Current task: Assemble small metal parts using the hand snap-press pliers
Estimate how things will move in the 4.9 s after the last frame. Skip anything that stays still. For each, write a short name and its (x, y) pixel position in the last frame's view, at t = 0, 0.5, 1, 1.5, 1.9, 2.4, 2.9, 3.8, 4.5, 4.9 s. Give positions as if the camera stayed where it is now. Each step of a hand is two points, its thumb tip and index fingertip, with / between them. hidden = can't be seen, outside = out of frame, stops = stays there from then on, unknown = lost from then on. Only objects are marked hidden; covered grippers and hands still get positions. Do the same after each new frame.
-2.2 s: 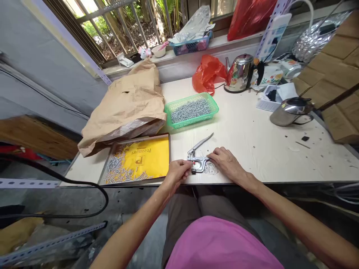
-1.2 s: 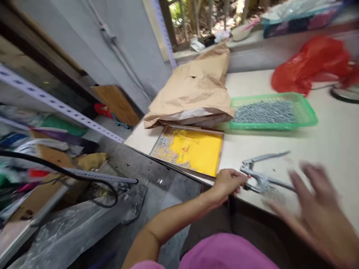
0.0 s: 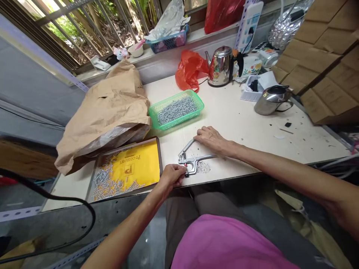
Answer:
silver snap-press pliers: (192, 159) (196, 163) (195, 166) (204, 161) (202, 162) (188, 164) (195, 154) (191, 166) (195, 164) (194, 165)
left hand: (190, 168)/(186, 173) (194, 172)/(188, 177) (191, 174)/(187, 181) (202, 168)/(200, 153) (201, 164)/(199, 160) (216, 178)/(215, 167) (208, 206)/(209, 199) unknown
right hand: (200, 140)/(198, 142) (203, 164)/(193, 142) (204, 165)/(200, 150) (209, 169)/(204, 154) (205, 162)/(206, 159) (202, 144)/(203, 144) (182, 180)/(186, 181) (202, 166)/(199, 163) (211, 163)/(209, 165) (212, 163)/(210, 166)

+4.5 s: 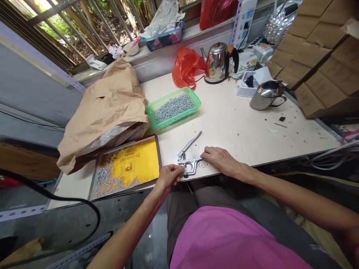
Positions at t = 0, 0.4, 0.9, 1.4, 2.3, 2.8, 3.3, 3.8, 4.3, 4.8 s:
silver snap-press pliers: (192, 160) (191, 160) (192, 160) (193, 159) (198, 155) (196, 153) (183, 157) (187, 167) stops
small metal pin: (185, 169) (185, 170) (186, 170) (187, 170) hidden hidden hidden hidden (167, 127) hidden
left hand: (187, 167)/(183, 172) (189, 168)/(183, 175) (192, 170)/(185, 176) (192, 171)/(185, 177) (198, 160)/(195, 146) (197, 153)/(195, 151) (209, 168)/(210, 159) (214, 192)/(213, 184) (131, 186)/(133, 190) (128, 181)/(131, 182)
right hand: (208, 158)/(206, 160) (208, 158)/(206, 161) (206, 161)/(204, 159) (203, 164)/(191, 141) (203, 161)/(198, 147) (198, 152)/(199, 149) (200, 140)/(199, 141) (184, 170)/(187, 171) (166, 128)/(168, 127) (184, 154)/(181, 151)

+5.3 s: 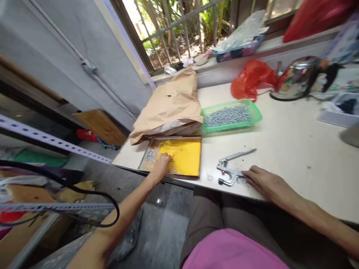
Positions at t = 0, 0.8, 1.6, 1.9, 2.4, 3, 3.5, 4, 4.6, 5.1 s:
silver snap-press pliers: (232, 171) (239, 167) (239, 168) (238, 167) (243, 166) (245, 164) (245, 161) (229, 163) (228, 172) (234, 174)
small metal pin: hidden (231, 172) (230, 175) (231, 175) hidden hidden hidden hidden (205, 155) hidden
left hand: (169, 160)/(170, 162) (234, 171)/(228, 175) (235, 176)/(229, 179) (236, 176)/(229, 180) (241, 173)/(241, 159) (248, 167)/(245, 165) (247, 165)/(245, 162) (260, 186)/(263, 175) (260, 194)/(260, 182) (171, 167)/(172, 172)
right hand: (248, 179)/(242, 177) (257, 172)/(254, 173) (254, 174)/(247, 149) (251, 174)/(244, 151) (252, 173)/(250, 160) (250, 167)/(251, 164) (248, 165)/(250, 160) (247, 148)/(247, 149) (211, 157)/(209, 158) (234, 125)/(233, 116)

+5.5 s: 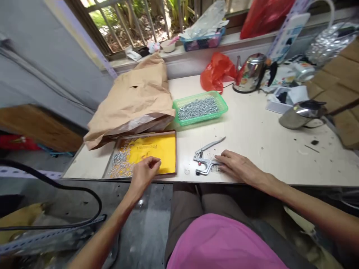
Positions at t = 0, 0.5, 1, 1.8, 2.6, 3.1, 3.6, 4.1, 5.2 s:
silver snap-press pliers: (208, 161) (210, 160) (210, 159) (210, 160) (220, 155) (206, 156) (202, 166) (205, 168) (208, 162)
small metal pin: (160, 161) (202, 166) (203, 167) (203, 169) hidden hidden hidden (190, 129) hidden
left hand: (161, 163)/(162, 163) (205, 165)/(200, 170) (207, 167)/(200, 171) (208, 169)/(203, 173) (220, 157)/(218, 157) (223, 168)/(226, 161) (228, 176)/(231, 169) (177, 177)/(181, 176) (192, 163)/(190, 164)
right hand: (220, 165)/(216, 163) (227, 163)/(223, 165) (228, 163)/(223, 165) (224, 164)/(220, 146) (223, 156)/(225, 155) (224, 151)/(222, 146) (200, 166)/(200, 166) (192, 131)/(190, 133) (222, 164)/(222, 165)

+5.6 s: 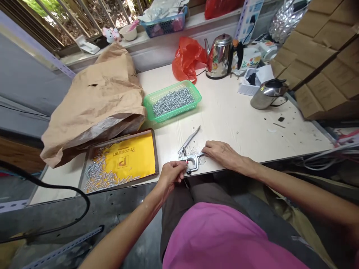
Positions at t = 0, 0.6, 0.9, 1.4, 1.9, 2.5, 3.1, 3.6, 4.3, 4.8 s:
silver snap-press pliers: (194, 155) (194, 156) (194, 156) (194, 157) (197, 160) (200, 152) (198, 147) (186, 154) (190, 165) (190, 165)
small metal pin: (187, 164) (188, 167) (188, 168) (189, 168) (190, 172) hidden hidden hidden (164, 141) hidden
left hand: (190, 162)/(187, 167) (192, 166)/(187, 172) (191, 167)/(187, 171) (191, 169)/(189, 172) (191, 169)/(189, 173) (203, 160)/(197, 152) (199, 154)/(195, 147) (214, 165)/(213, 154) (178, 180)/(179, 179) (116, 182)/(117, 183)
right hand: (207, 153)/(207, 155) (209, 153)/(208, 156) (205, 158)/(201, 148) (206, 158)/(193, 137) (205, 157)/(200, 146) (206, 155)/(200, 150) (202, 153)/(199, 145) (194, 135)/(193, 136) (167, 142)/(166, 144) (182, 131)/(177, 125)

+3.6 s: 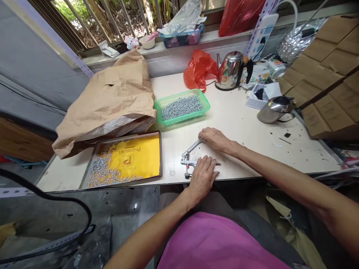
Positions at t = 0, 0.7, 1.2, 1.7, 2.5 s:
silver snap-press pliers: (191, 158) (194, 169) (194, 169) (195, 167) (195, 162)
small metal pin: hidden hidden hidden (125, 170) (188, 169)
left hand: (218, 172)/(218, 161) (181, 184)/(183, 182) (119, 179)/(119, 180) (125, 173)/(126, 173) (189, 168)/(188, 170)
right hand: (200, 141)/(199, 142) (176, 145)/(174, 146) (190, 136)/(185, 129) (207, 170)/(203, 166) (210, 162)/(207, 165)

